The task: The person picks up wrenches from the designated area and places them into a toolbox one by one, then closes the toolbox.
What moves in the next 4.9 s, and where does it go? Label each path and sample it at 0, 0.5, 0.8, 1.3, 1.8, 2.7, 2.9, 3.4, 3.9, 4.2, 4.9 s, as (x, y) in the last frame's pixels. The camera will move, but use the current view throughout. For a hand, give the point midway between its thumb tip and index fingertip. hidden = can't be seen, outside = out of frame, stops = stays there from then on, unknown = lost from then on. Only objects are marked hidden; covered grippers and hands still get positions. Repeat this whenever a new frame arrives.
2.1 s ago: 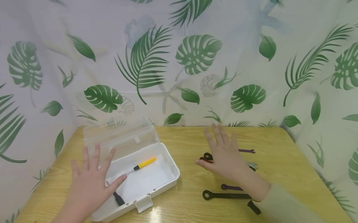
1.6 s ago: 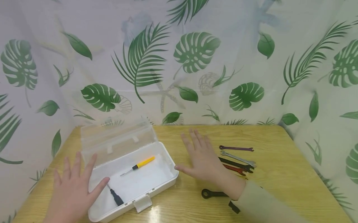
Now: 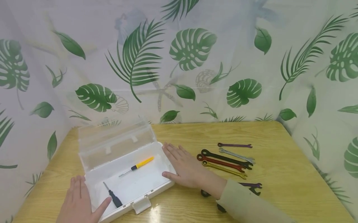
white toolbox with clear lid: (128, 170) (130, 170) (135, 169) (141, 165) (149, 164) (154, 163) stops
left hand: (110, 182) (113, 179) (117, 176) (123, 169) (129, 165) (132, 163) (134, 165) stops
right hand: (170, 156) (173, 159) (177, 160) unknown

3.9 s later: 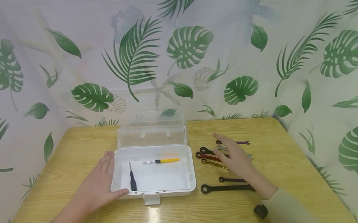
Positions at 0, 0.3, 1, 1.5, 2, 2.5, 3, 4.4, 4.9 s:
small purple wrench: (235, 142) (235, 142) (235, 142) (235, 142) (232, 142) (232, 143) (231, 144) (218, 132) (207, 133)
right hand: (215, 139) (223, 134) (231, 128) (233, 133) (231, 139) (230, 141) (231, 142) (219, 132) (210, 133)

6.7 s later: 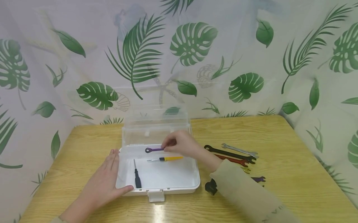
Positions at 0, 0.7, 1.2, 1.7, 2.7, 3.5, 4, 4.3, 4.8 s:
right hand: (170, 146) (170, 148) (172, 144) (180, 140) (209, 132) (229, 134) (238, 140) (240, 142) (239, 146)

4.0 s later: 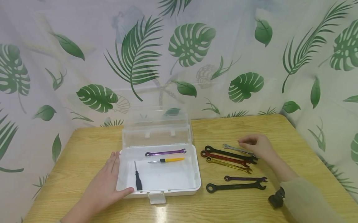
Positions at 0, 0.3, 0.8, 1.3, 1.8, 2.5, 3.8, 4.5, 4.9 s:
silver open-end wrench: (241, 150) (241, 150) (240, 150) (241, 150) (241, 150) (237, 146) (211, 135) (188, 141) (176, 144)
right hand: (239, 140) (241, 142) (240, 146) (240, 148) (240, 148) (237, 144) (214, 135) (194, 140) (183, 142)

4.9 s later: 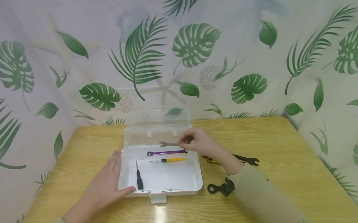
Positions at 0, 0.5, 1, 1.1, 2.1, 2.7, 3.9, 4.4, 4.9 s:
silver open-end wrench: (178, 144) (168, 147) stops
right hand: (185, 143) (176, 144) (172, 145) (172, 145) (177, 140) (190, 136) (226, 140) (231, 145) (234, 149)

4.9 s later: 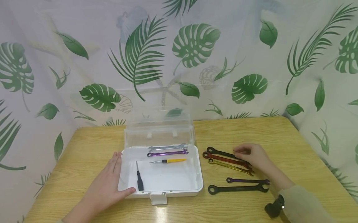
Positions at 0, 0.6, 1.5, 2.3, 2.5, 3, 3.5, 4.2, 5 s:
black ratchet wrench: (232, 155) (232, 155) (231, 155) (229, 146) (229, 141) (220, 130) (202, 131) (179, 140) (165, 147)
right hand: (235, 150) (233, 153) (234, 153) (233, 145) (232, 140) (227, 129) (209, 129) (187, 138) (173, 145)

